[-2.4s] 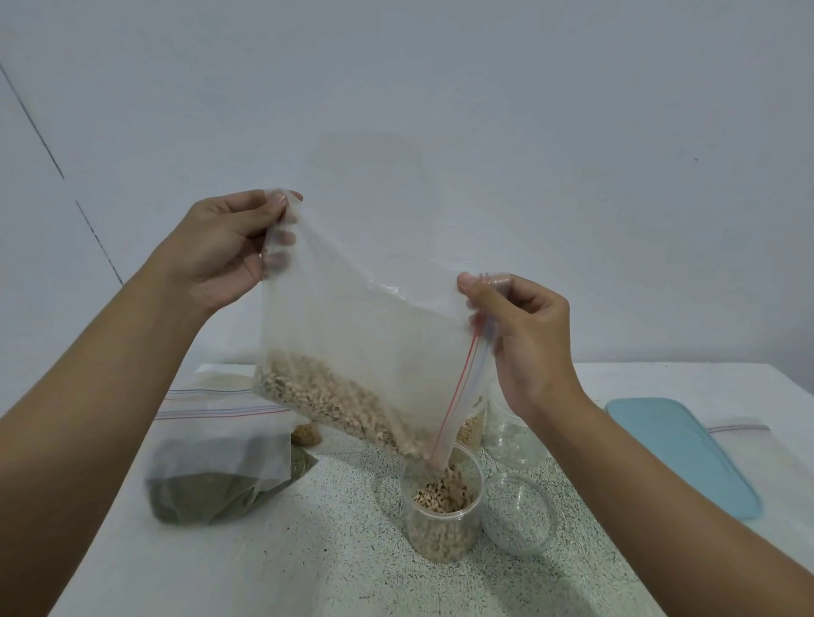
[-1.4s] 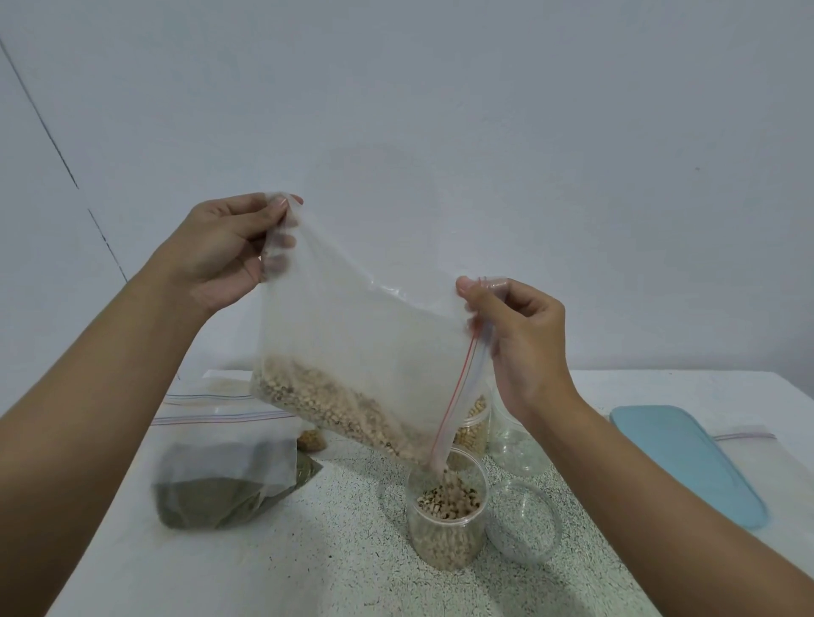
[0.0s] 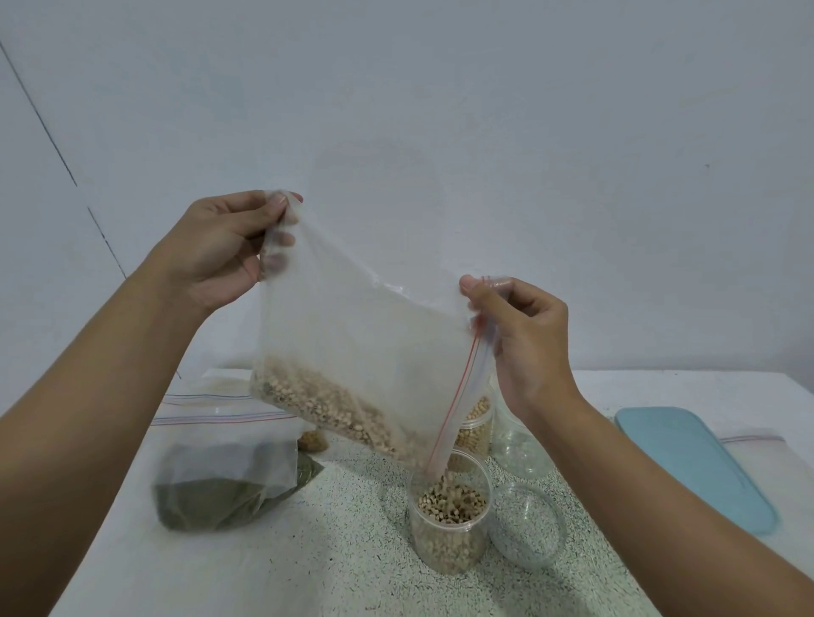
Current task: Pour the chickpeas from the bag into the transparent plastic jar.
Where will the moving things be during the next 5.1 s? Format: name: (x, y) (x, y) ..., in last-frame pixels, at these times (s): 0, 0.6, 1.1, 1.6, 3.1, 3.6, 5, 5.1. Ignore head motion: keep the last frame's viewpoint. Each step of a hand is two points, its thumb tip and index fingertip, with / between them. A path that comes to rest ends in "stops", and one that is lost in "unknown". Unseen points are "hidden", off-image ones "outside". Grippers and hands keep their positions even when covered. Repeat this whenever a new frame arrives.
clear zip bag with red seal: (368, 350) (371, 348) (380, 351) (389, 349) (374, 347) (371, 343) (388, 342) (386, 341)
left hand: (292, 202)/(302, 207) (294, 200)/(307, 203) (304, 196)/(316, 201) (317, 191)/(326, 200) (302, 184)/(315, 190) (300, 182)/(313, 188) (326, 182)/(338, 193) (324, 179)/(335, 187)
right hand: (465, 285)/(478, 309) (473, 282)/(483, 303) (487, 284)/(501, 311) (500, 283)/(513, 312) (481, 283)/(488, 305) (476, 278)/(479, 306) (496, 281)/(509, 308) (494, 280)/(504, 307)

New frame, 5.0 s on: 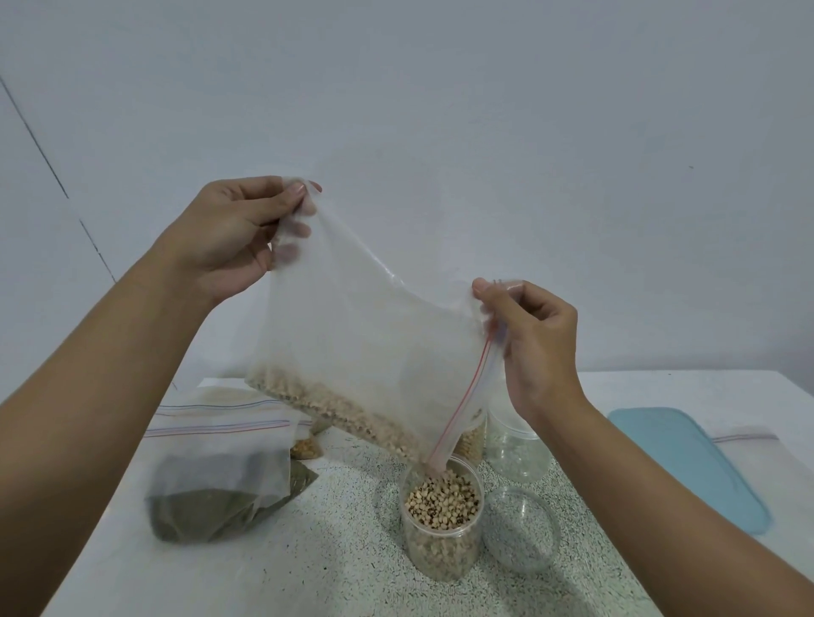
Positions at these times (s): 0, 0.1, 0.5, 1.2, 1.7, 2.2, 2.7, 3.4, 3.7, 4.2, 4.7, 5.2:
clear zip bag with red seal: (371, 349) (369, 348) (361, 346) (360, 360) (380, 353) (378, 348) (365, 348) (369, 354) (373, 354) (382, 346) (380, 347) (391, 337)
left hand: (305, 192)/(319, 203) (303, 189)/(316, 196) (297, 186)/(308, 193) (298, 199)/(311, 209) (325, 190)/(340, 203) (326, 191)/(339, 202) (313, 182)/(328, 193) (321, 189)/(334, 199) (329, 192)/(342, 202) (359, 189)/(368, 211) (362, 194)/(368, 217) (373, 187)/(380, 207)
right hand: (477, 285)/(490, 312) (475, 285)/(486, 311) (466, 285)/(474, 315) (476, 301)/(490, 326) (495, 293)/(511, 319) (492, 291)/(506, 321) (480, 293)/(490, 321) (484, 301)/(489, 334) (495, 301)/(496, 335) (514, 295)/(512, 328) (511, 300)/(512, 331) (533, 300)/(527, 329)

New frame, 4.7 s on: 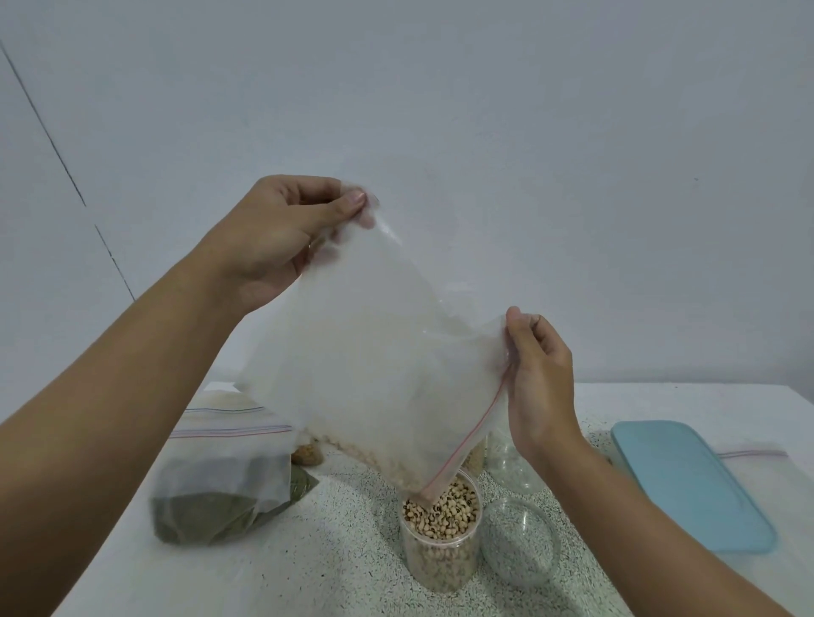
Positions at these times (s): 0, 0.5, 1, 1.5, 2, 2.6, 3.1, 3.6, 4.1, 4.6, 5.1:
clear zip bag with red seal: (380, 356) (390, 346) (392, 351) (395, 340) (391, 346) (385, 369) (384, 370) (376, 370) (387, 363) (410, 337) (421, 347)
left hand: (364, 207)/(369, 230) (375, 200)/(381, 220) (387, 196)/(391, 217) (397, 184)/(400, 205) (384, 186)/(390, 203) (295, 356)/(317, 352) (279, 337)/(298, 334) (333, 249)/(325, 255) (323, 289)/(341, 296) (350, 280)/(327, 317) (363, 288)/(337, 332)
right hand: (511, 311)/(512, 343) (533, 311)/(526, 340) (533, 311)/(525, 335) (541, 308)/(533, 333) (546, 305)/(537, 327) (545, 309)/(530, 329) (532, 308)/(521, 332) (533, 306)/(520, 331) (535, 305)/(526, 329) (557, 300)/(541, 320) (566, 299)/(546, 308)

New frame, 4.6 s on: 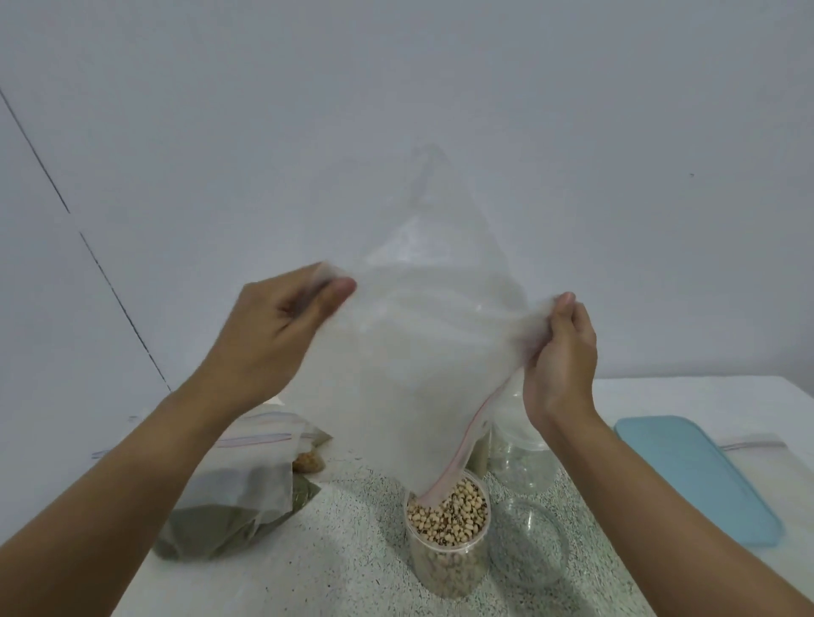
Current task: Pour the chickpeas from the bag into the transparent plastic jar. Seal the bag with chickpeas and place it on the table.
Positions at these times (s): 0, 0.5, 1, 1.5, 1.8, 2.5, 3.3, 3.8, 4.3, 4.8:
clear zip bag with red seal: (415, 343) (426, 354) (408, 349) (407, 348) (409, 372) (436, 365) (568, 375) (546, 366) (585, 376) (705, 404)
left hand: (353, 288)/(329, 326) (366, 295)/(341, 342) (340, 293)/(328, 336) (317, 278)/(322, 312) (319, 317)/(321, 341) (415, 294)/(414, 287) (620, 256)/(595, 285) (569, 226)/(557, 238) (536, 254)/(536, 267) (643, 289)/(632, 300)
right hand: (562, 302)/(546, 322) (571, 301)/(551, 311) (537, 288)/(537, 314) (558, 277)/(559, 308) (525, 275)/(532, 282) (497, 263)/(496, 265) (643, 297)/(633, 261) (637, 372)/(626, 374) (712, 334)/(698, 322) (805, 310)/(801, 323)

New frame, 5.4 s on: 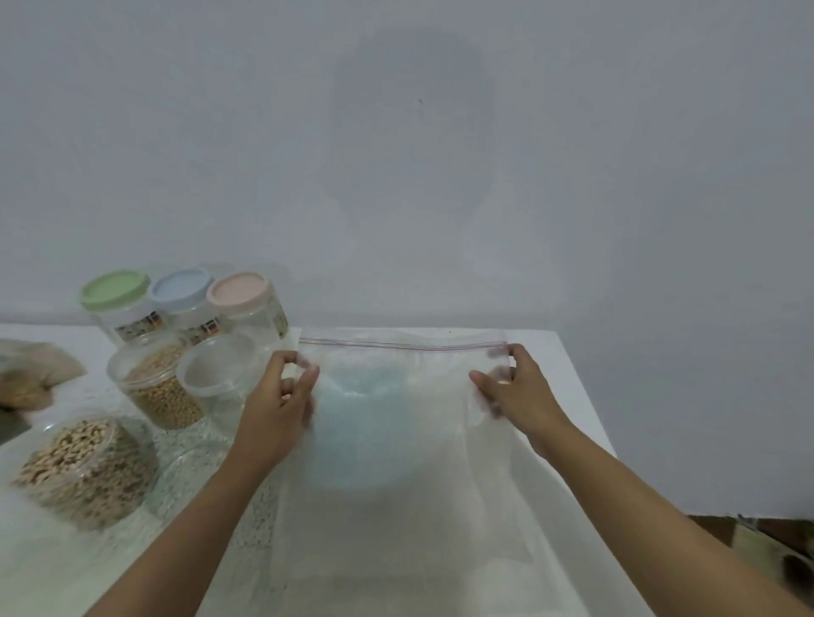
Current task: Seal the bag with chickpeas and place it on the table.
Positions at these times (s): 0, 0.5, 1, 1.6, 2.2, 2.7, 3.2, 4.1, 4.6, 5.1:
clear zip bag with red seal: (401, 458) (414, 496) (422, 514) (420, 507) (418, 503) (416, 507) (411, 511) (405, 509) (413, 495) (415, 502)
rectangular container with blue lid: (361, 430) (361, 430) (359, 428) (354, 401) (353, 315) (336, 285) (356, 312) (361, 426) (374, 410) (384, 432)
left hand: (313, 364)/(309, 372) (315, 369)/(343, 401) (337, 386)/(329, 395) (340, 328)/(332, 344) (280, 258)/(276, 273) (247, 245)/(250, 266) (263, 277)/(274, 295) (283, 403)/(288, 418) (296, 395)/(301, 409) (308, 418)/(310, 434)
right hand: (474, 373)/(488, 360) (453, 413)/(494, 369) (464, 434)/(500, 377) (463, 430)/(473, 410) (449, 413)/(467, 398) (431, 431)/(449, 404) (449, 439)/(426, 427) (442, 407)/(460, 379) (486, 389)/(490, 375) (485, 394)/(484, 380)

